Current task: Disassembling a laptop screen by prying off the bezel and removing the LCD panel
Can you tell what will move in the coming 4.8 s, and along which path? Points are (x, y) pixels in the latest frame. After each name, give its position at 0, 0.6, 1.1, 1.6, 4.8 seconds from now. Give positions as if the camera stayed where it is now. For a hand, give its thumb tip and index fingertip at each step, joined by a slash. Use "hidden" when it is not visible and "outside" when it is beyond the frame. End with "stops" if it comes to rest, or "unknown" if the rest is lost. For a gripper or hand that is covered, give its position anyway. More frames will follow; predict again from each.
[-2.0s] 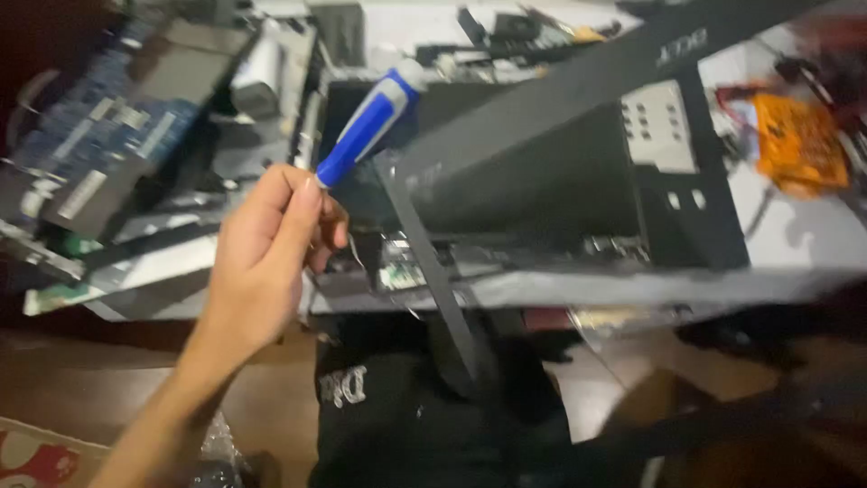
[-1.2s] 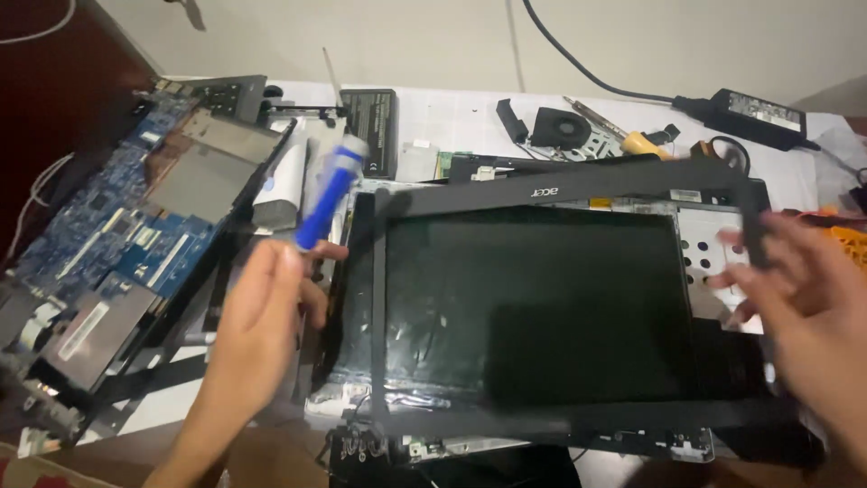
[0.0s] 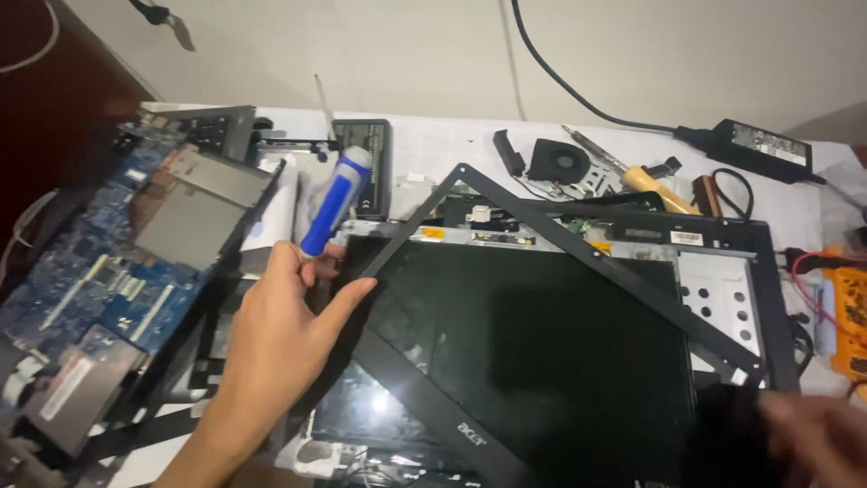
blue and grey screwdriver: (328, 220) (311, 271) (286, 298) (306, 326) (338, 264)
black Acer screen bezel: (535, 346) (516, 357) (499, 341) (491, 355) hidden
left hand: (365, 282)/(308, 290) (345, 332)/(291, 340) (345, 352)/(311, 333) (331, 362)/(302, 350) (300, 297)/(296, 292)
right hand: (759, 419)/(763, 419) (702, 336)/(738, 296) (677, 273)/(691, 223) (668, 296)/(678, 244) unknown

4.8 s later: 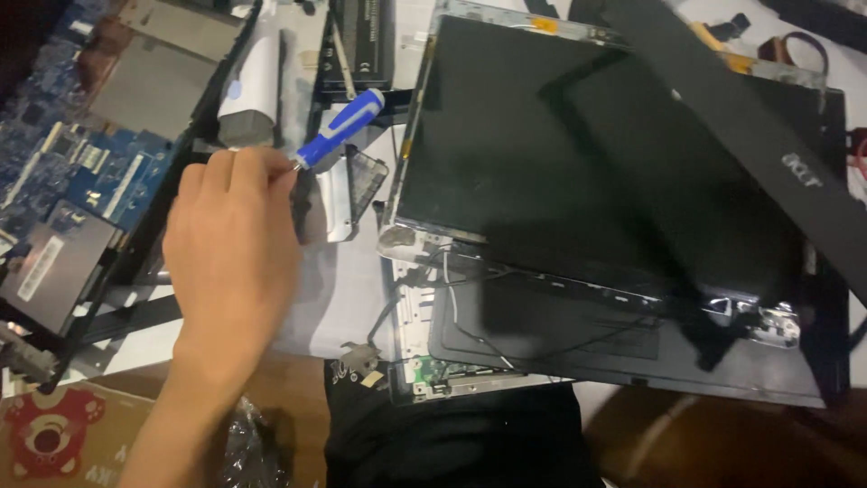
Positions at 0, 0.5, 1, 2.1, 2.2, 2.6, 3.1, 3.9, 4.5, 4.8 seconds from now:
blue and grey screwdriver: (327, 141) hidden hidden (359, 191) stops
black Acer screen bezel: hidden (641, 124) (523, 122) (179, 115) stops
display cable with beige connector: (360, 359) (360, 359) (360, 359) hidden hidden (472, 247) (505, 120) (371, 106) (372, 108) (366, 164)
thin black antenna wire: (596, 339) (596, 339) (596, 339) hidden hidden hidden (523, 354) (624, 169) (590, 309) (573, 382)
left hand: (284, 177)/(278, 171) (395, 127)/(420, 95) (335, 154)/(282, 255) (398, 323)/(392, 277) (387, 310)/(388, 273) (456, 160)/(483, 163) (574, 74)/(552, 82) (512, 244)/(526, 154) (421, 267)/(421, 221) (413, 290)/(400, 273)

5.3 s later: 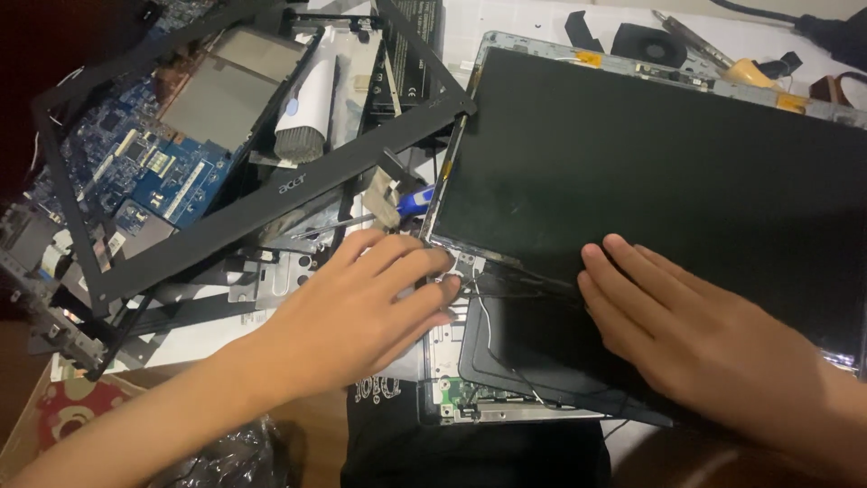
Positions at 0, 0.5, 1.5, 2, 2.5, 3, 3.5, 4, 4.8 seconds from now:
blue and grey screwdriver: (413, 203) (413, 203) (382, 218) (276, 137) (396, 155) (414, 164) (438, 181) (482, 212) (471, 210)
display cable with beige connector: (382, 201) (363, 412) stops
left hand: (446, 319)/(440, 292) (223, 203)/(205, 160) (358, 234)/(369, 225) (283, 232)/(277, 178) (419, 205)/(420, 171) (431, 210)/(427, 176) (450, 228)/(445, 186) (467, 252)/(449, 226) (481, 264)/(468, 168)
right hand: (604, 336)/(580, 286) (625, 338)/(585, 288) (586, 394)/(536, 323) (521, 411)/(471, 330) (504, 412)/(456, 335) (511, 410)/(462, 335) (513, 410)/(466, 337) (520, 252)/(519, 137) (455, 255)/(419, 154)

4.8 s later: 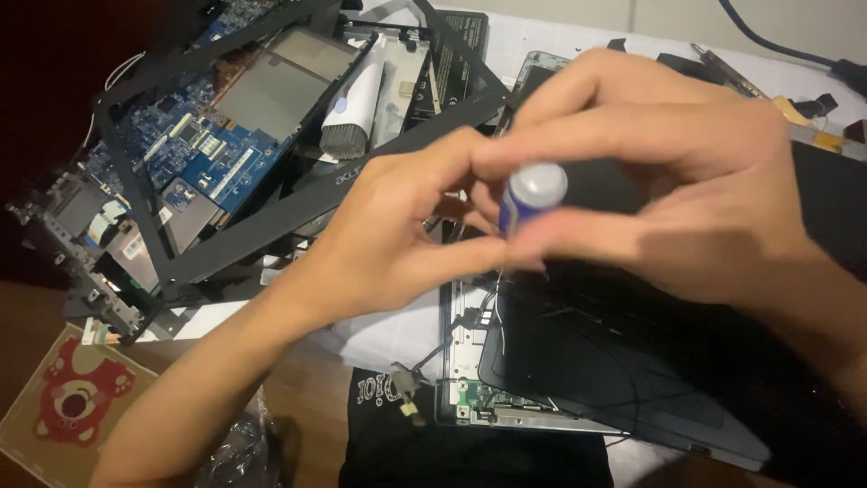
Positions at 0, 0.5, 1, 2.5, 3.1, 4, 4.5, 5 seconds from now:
blue and grey screwdriver: (523, 206) (519, 162) (523, 161) (536, 177) (479, 158) (492, 209) (537, 182) (413, 158)
left hand: (531, 256)/(525, 165) (530, 242)/(550, 138) (539, 226)/(548, 156) (563, 250)/(548, 177) (508, 217)/(509, 179) (548, 262)/(479, 216) (571, 241)/(540, 163) (466, 215)/(434, 132)
right hand: (509, 245)/(487, 146) (496, 197)/(484, 84) (501, 215)/(485, 86) (504, 232)/(489, 114) (520, 242)/(511, 234) (509, 269)/(521, 263) (496, 281)/(464, 209) (498, 264)/(496, 263)

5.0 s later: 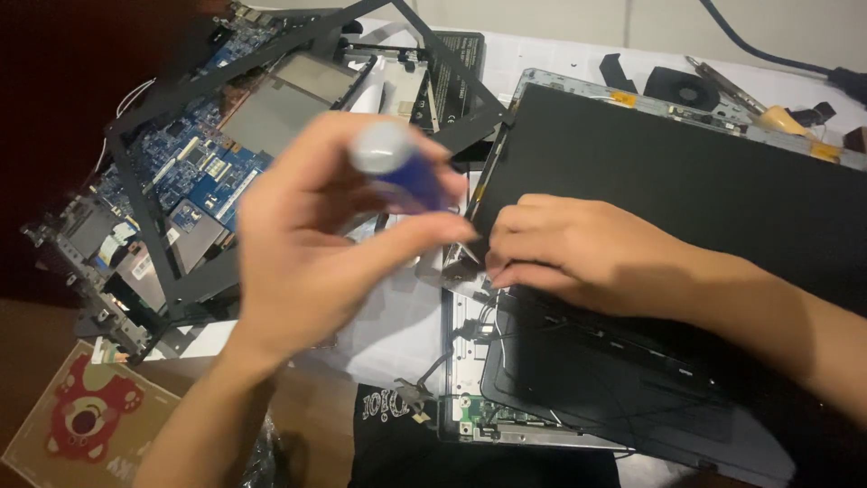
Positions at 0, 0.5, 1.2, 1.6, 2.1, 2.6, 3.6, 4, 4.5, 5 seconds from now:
blue and grey screwdriver: (413, 183) (306, 232) (481, 295) (494, 306) (506, 333) (502, 329) (369, 200) (374, 344) (389, 363) (422, 417)
laptop LCD panel in its lid: (684, 241) (684, 241) (672, 240) (711, 251) (713, 262) (712, 260) (680, 234) stops
left hand: (466, 237)/(432, 158) (337, 246)/(287, 199) (472, 282)/(487, 284) (474, 289)/(495, 288) (473, 288)/(494, 302) (485, 299)/(489, 303) (432, 208)/(451, 185) (418, 335)/(453, 310) (440, 345)/(457, 333) (505, 404)/(487, 352)
right hand: (500, 281)/(498, 279) (523, 267)/(513, 287) (576, 262)/(549, 243) (788, 221)/(782, 198) outside (851, 193)/(847, 185) (546, 321)/(534, 280) (520, 312)/(506, 279) (523, 307)/(503, 276) (511, 309)/(493, 287)

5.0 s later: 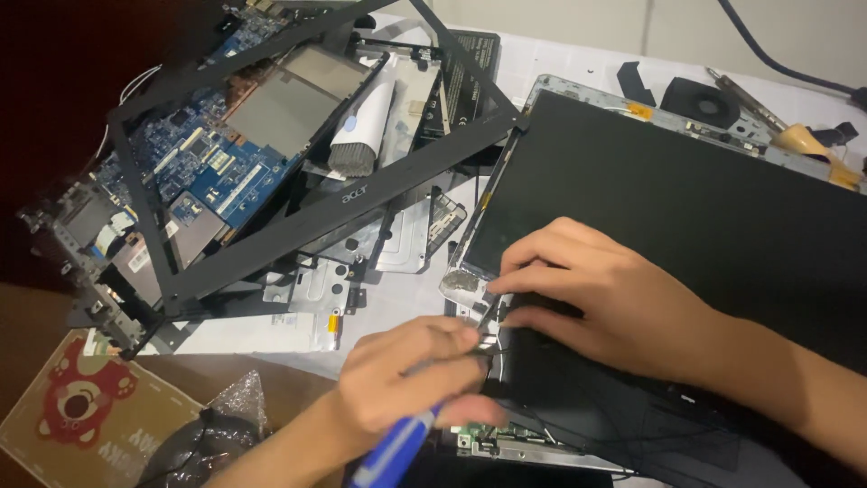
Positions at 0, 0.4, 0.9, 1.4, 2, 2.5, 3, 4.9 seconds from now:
blue and grey screwdriver: (410, 431) (392, 394) (344, 379) (333, 376) (325, 374) (304, 387) (297, 390) (496, 455)
left hand: (498, 422)/(482, 366) (483, 363)/(470, 334) (423, 340)/(431, 320) (391, 334)/(418, 317) (381, 334)/(406, 319) (365, 336)/(395, 326) (357, 342)/(392, 337) (561, 449)/(488, 447)
right hand: (508, 322)/(491, 298) (494, 301)/(491, 299) (511, 295)/(489, 282) (510, 283)/(509, 292) (512, 288)/(510, 293) (521, 288)/(499, 298) (510, 264)/(502, 274) (771, 390)/(777, 327)

